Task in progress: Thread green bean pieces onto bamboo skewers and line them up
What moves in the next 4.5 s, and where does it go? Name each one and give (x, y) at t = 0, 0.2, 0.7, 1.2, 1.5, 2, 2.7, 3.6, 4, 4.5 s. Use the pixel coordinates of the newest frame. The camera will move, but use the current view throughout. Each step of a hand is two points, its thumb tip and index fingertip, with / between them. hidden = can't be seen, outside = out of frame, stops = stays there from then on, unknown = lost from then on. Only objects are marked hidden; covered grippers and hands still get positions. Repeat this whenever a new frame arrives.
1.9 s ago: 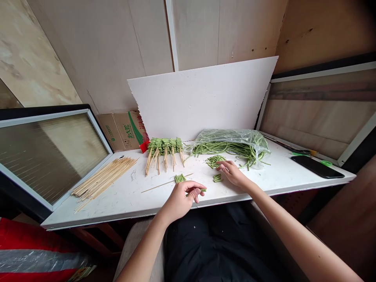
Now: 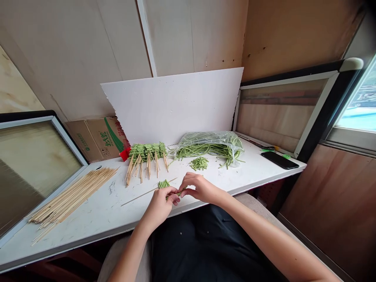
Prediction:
green bean piece: (176, 194) (175, 194) (177, 195) (180, 197) (181, 195) (169, 195) (173, 191) (168, 182) (169, 186) (172, 192)
left hand: (178, 194)/(180, 197) (180, 192)/(181, 197) (181, 193)/(183, 199) (184, 194)/(185, 202) (185, 193)/(187, 200) (179, 201)/(174, 204) (173, 183)/(172, 183) (168, 178)/(166, 178) (176, 184)/(176, 182) (179, 191)/(181, 194)
right hand: (179, 195)/(178, 194) (181, 195)/(180, 191) (180, 194)/(181, 193) (180, 193)/(182, 195) (182, 192)/(183, 193) (181, 199)/(185, 199) (197, 170)/(198, 171) (178, 191)/(173, 182) (179, 185)/(175, 183) (177, 191)/(178, 193)

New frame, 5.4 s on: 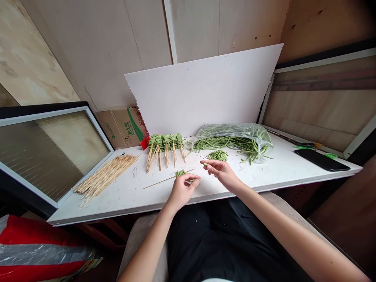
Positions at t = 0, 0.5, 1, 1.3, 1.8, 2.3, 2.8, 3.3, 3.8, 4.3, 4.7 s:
bamboo skewer threaded with green bean pieces: (173, 177) (173, 177) (173, 177) (174, 176) (181, 170) (186, 169) (189, 169) stops
green bean piece: (206, 167) (204, 165) (204, 167) (204, 165) (208, 162) (210, 161) (211, 161) (212, 160) stops
left hand: (200, 180)/(201, 179) (184, 179)/(187, 178) (165, 179)/(168, 181) (163, 178)/(167, 178) (169, 174)/(174, 173) (175, 172)/(178, 173) stops
right hand: (206, 166)/(201, 162) (206, 164)/(203, 168) (204, 165)/(202, 169) (205, 165)/(202, 168) (210, 161)/(207, 165) (214, 159)/(213, 162) (216, 158)/(214, 159) (217, 158)/(214, 160) (217, 158)/(215, 160) (217, 159)/(216, 162) (216, 159)/(219, 164)

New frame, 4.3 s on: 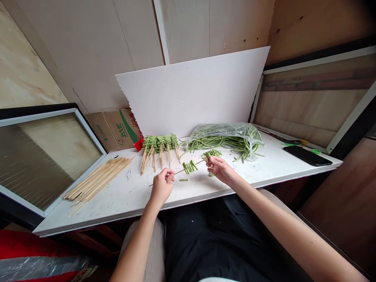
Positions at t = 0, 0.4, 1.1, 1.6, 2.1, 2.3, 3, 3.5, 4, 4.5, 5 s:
bamboo skewer threaded with green bean pieces: (182, 171) (181, 172) (181, 172) (182, 173) (182, 172) (182, 172) (183, 173) (185, 173) (186, 174) stops
left hand: (171, 175)/(174, 175) (171, 175)/(173, 176) (171, 176)/(174, 177) (171, 176)/(174, 177) (172, 175)/(175, 177) (172, 176)/(175, 177) (173, 176)/(177, 177) (175, 177)/(178, 179) (177, 179)/(180, 180) (180, 181)/(182, 181) (180, 181)/(183, 181)

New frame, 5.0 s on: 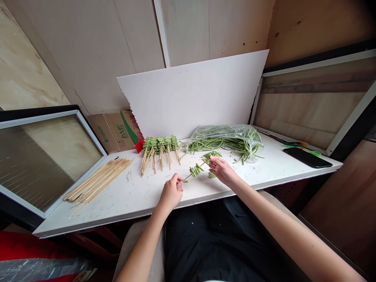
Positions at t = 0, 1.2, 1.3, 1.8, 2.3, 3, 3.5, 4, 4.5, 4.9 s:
right hand: (211, 157)/(212, 161) (211, 157)/(212, 161) (211, 157)/(212, 160) (210, 158)/(212, 163) (210, 159)/(210, 163) (211, 157)/(209, 158) (210, 157)/(209, 160) (208, 159)/(207, 161) stops

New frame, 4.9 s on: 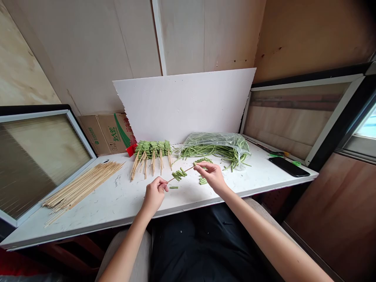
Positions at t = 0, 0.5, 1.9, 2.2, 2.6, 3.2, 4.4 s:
bamboo skewer threaded with green bean pieces: (173, 179) (171, 178) (171, 178) (168, 175) (167, 175) (167, 173) (171, 182)
green bean piece: (173, 187) (173, 187) (173, 187) (173, 187) (173, 187) (186, 182) (193, 171)
green bean piece: (194, 166) (194, 166) (186, 172) (182, 168) (180, 168) (181, 167) (183, 176)
left hand: (164, 184)/(166, 186) (161, 183)/(163, 183) (161, 180)/(164, 183) (159, 178)/(161, 179) (158, 178)/(159, 179) (158, 178)/(160, 178) (162, 186)/(165, 187)
right hand: (196, 167)/(194, 167) (195, 168)/(196, 167) (189, 173)/(186, 172) (201, 167)/(196, 166) (181, 191)/(177, 182) (188, 182)/(183, 180) (195, 172)/(194, 171)

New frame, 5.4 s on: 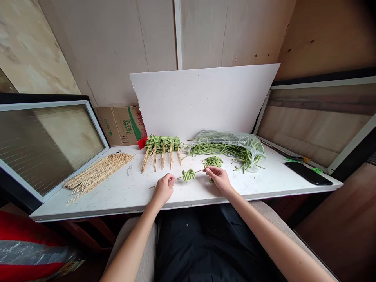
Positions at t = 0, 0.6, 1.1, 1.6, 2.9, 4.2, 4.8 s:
green bean piece: (205, 168) (205, 170) (205, 169) (200, 175) (197, 171) (199, 173) (199, 176)
right hand: (206, 169)/(204, 168) (205, 171)/(204, 170) (206, 170)/(204, 170) (201, 173)/(202, 177) (211, 172)/(209, 169) (211, 172)/(208, 169) (209, 174)/(209, 173)

